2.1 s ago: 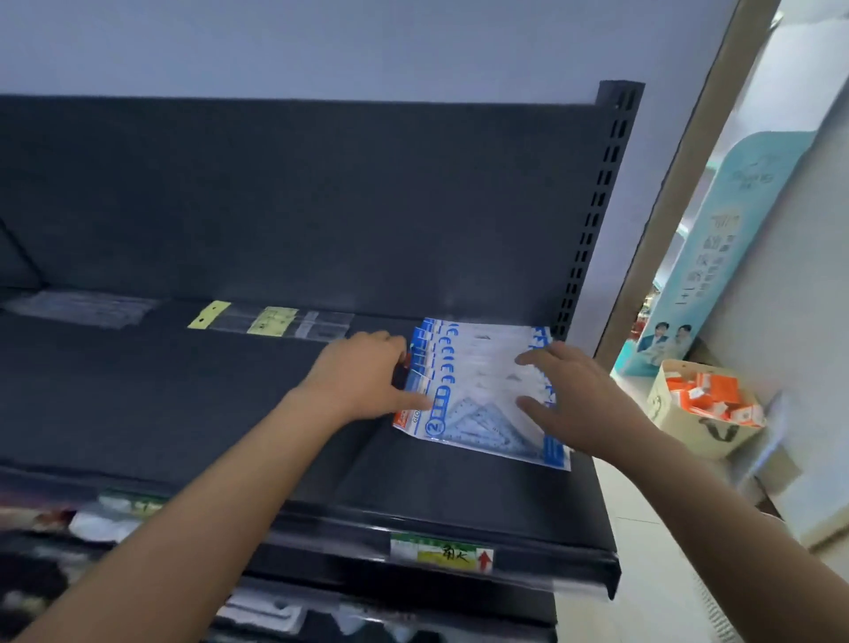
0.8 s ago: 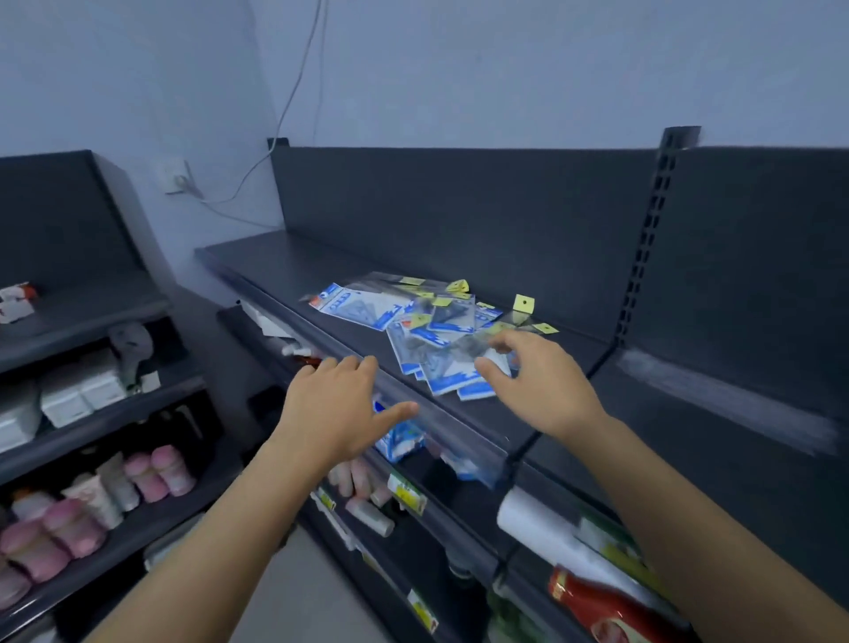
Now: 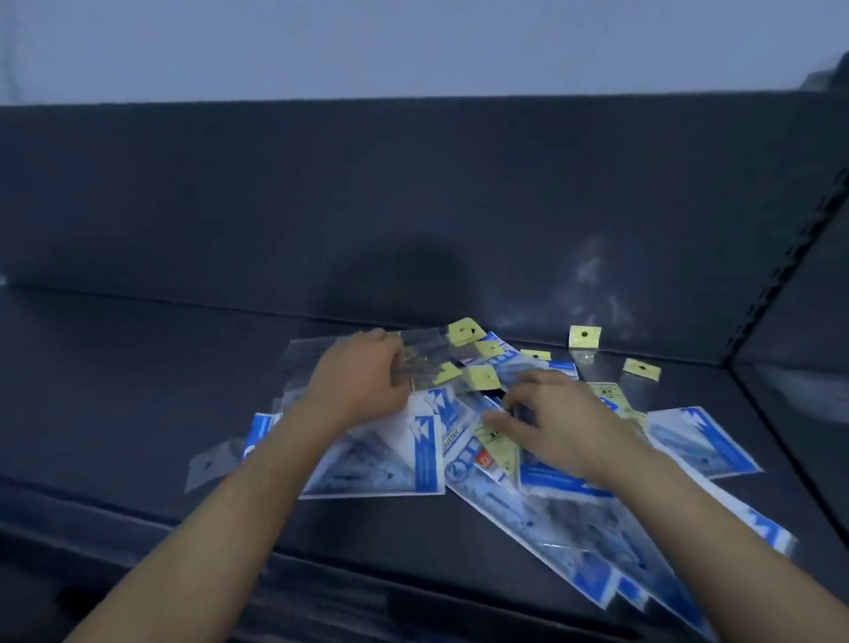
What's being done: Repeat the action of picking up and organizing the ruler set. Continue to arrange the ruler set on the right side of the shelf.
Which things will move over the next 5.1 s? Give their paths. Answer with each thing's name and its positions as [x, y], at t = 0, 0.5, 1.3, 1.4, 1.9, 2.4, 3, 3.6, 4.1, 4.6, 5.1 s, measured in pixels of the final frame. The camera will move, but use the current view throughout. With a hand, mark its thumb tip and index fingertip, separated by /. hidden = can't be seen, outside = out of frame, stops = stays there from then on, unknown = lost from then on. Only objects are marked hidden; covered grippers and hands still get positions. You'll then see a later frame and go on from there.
clear ruler in sleeve with yellow labels: [411, 343] [385, 343] [456, 336] [502, 354] outside outside outside outside outside stops
clear ruler in plain transparent sleeve: hidden hidden [429, 327] [475, 339] [804, 520] outside outside outside outside outside [828, 417]
left hand: [405, 379]/[401, 364] [367, 376]/[366, 361] [438, 305]/[430, 317] [489, 341]/[477, 339] outside outside outside outside outside outside outside/[813, 362]
right hand: [482, 413]/[508, 423] [458, 421]/[494, 404] [488, 310]/[495, 311] [531, 327]/[536, 326] outside outside outside outside outside outside outside

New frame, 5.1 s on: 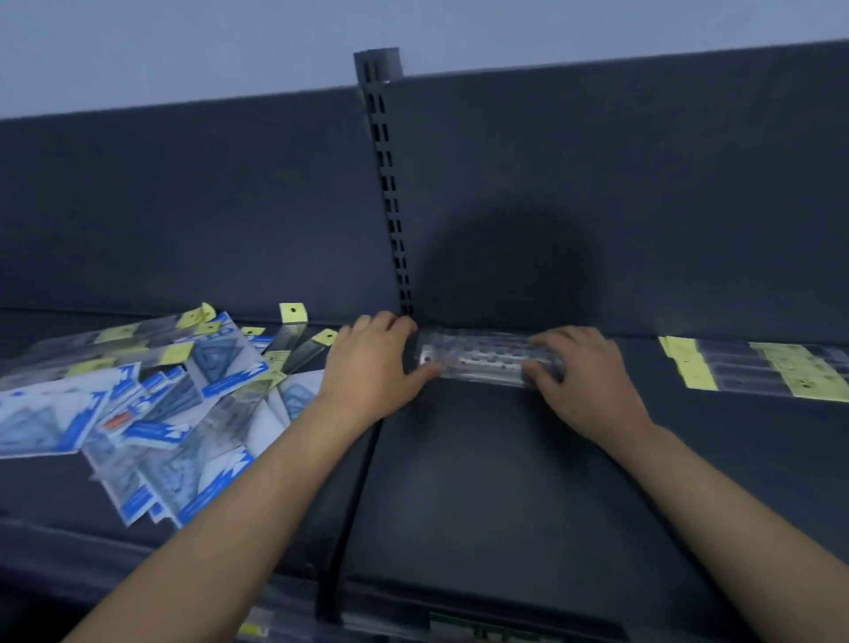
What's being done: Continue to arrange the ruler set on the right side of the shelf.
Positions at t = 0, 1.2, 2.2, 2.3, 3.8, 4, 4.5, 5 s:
blue and white set square pack: [33, 424] [36, 424] [222, 309] [291, 342] outside hidden hidden hidden
blue and white set square pack: [219, 355] [219, 355] [281, 425] [333, 454] outside outside outside outside
left hand: [444, 358]/[412, 321] [2, 448]/[59, 390] [219, 301]/[211, 301] [289, 331]/[285, 329] outside outside outside outside
right hand: [528, 362]/[531, 347] [182, 370]/[246, 356] [307, 420]/[314, 409] [366, 453]/[373, 439] outside outside outside outside

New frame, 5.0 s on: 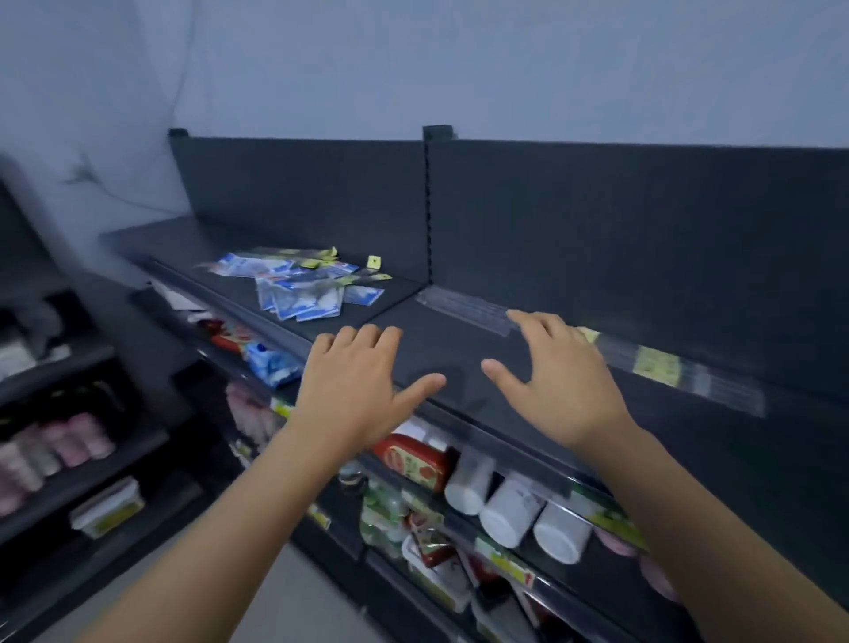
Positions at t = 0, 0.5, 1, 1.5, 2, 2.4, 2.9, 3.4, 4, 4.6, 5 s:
blue and white set square pack: hidden [309, 276] [309, 276] [309, 264] [303, 236] [311, 243] [356, 287] [528, 386] [644, 401] [784, 419] outside
clear ruler in sleeve with yellow labels: hidden hidden [320, 265] [339, 271] [332, 268] [311, 240] [357, 299] [525, 339] [641, 368] [653, 374] [663, 379]
left hand: [444, 377]/[398, 330] [255, 311]/[233, 296] [283, 285]/[270, 275] [297, 278]/[304, 266] [299, 242]/[306, 245] [309, 250]/[319, 248] [346, 287]/[364, 296] [505, 324]/[509, 325] [626, 363]/[631, 356] [771, 419]/[765, 410] outside
right hand: [485, 353]/[507, 301] [295, 312]/[317, 288] [289, 280]/[303, 281] [321, 291]/[347, 275] [329, 278]/[331, 268] [312, 250]/[310, 253] [347, 291]/[360, 301] [559, 399]/[549, 394] [679, 410]/[665, 396] [816, 431]/[797, 406] outside

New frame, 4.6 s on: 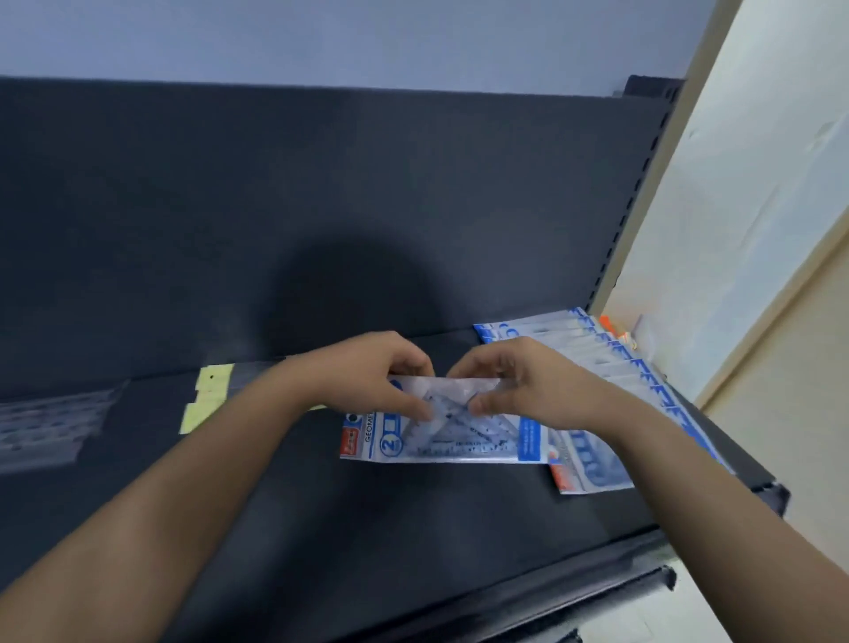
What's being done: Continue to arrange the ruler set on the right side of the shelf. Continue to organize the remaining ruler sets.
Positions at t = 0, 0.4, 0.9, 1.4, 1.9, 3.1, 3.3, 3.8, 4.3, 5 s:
blue and white set square pack: [448, 422] [635, 453] [584, 409] [597, 400] [610, 397] stops
left hand: [437, 414]/[429, 406] [638, 459]/[625, 435] [585, 414]/[570, 365] [628, 391]/[561, 346] [410, 547]/[244, 427] unknown
right hand: [469, 405]/[448, 387] [665, 433]/[641, 417] [619, 386]/[594, 369] [621, 375]/[592, 338] [406, 486]/[384, 379] outside outside outside outside outside

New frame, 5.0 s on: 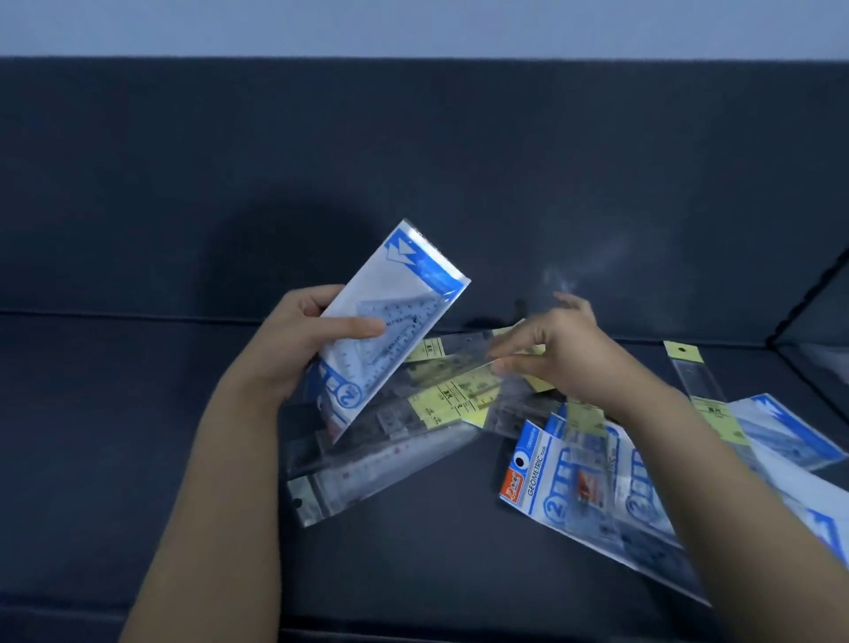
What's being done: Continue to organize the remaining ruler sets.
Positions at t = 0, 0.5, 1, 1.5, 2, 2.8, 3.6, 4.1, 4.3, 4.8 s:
blue and white set square pack: [385, 327] [576, 341] outside outside outside outside outside outside outside outside
clear ruler in sleeve with yellow labels: [511, 365] [732, 350] outside outside outside outside outside stops
left hand: [383, 341]/[391, 313] [591, 352]/[586, 328] outside outside outside outside outside outside outside outside
right hand: [487, 361]/[483, 358] [754, 384]/[774, 385] outside outside outside outside outside outside outside outside

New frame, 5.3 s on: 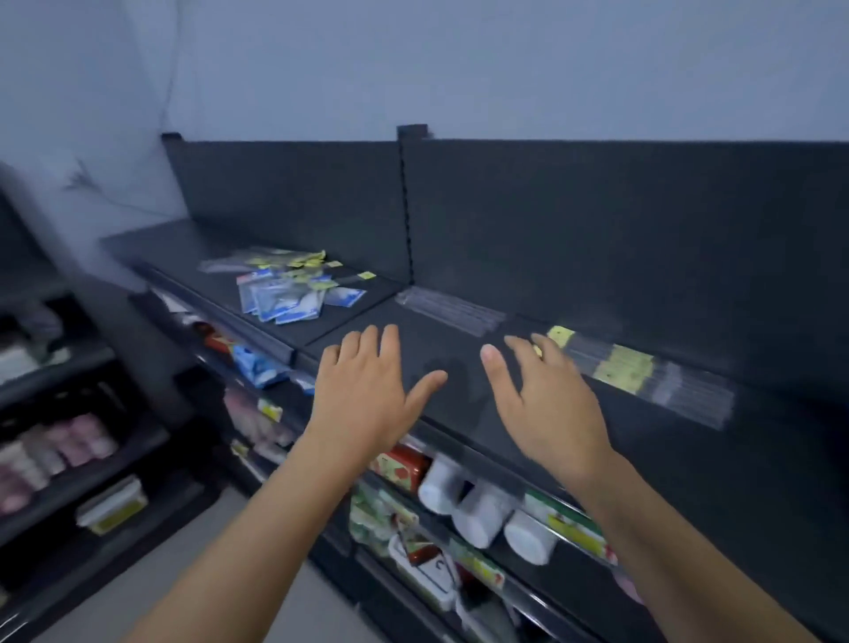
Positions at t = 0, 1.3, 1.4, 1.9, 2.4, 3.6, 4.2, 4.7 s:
blue and white set square pack: [276, 298] [253, 282] [248, 280] [237, 259] [235, 227] [425, 368] outside outside
clear ruler in sleeve with yellow labels: hidden [298, 274] [300, 276] [306, 275] [301, 268] [477, 427] outside outside
left hand: [443, 368]/[389, 327] [263, 297]/[294, 280] [261, 298]/[294, 281] [266, 281]/[273, 272] [270, 243]/[268, 242] [479, 421]/[494, 403] outside outside
right hand: [489, 348]/[504, 330] [297, 282]/[315, 271] [301, 284]/[317, 269] [305, 282]/[313, 277] [311, 271]/[303, 266] [511, 464]/[525, 439] outside outside

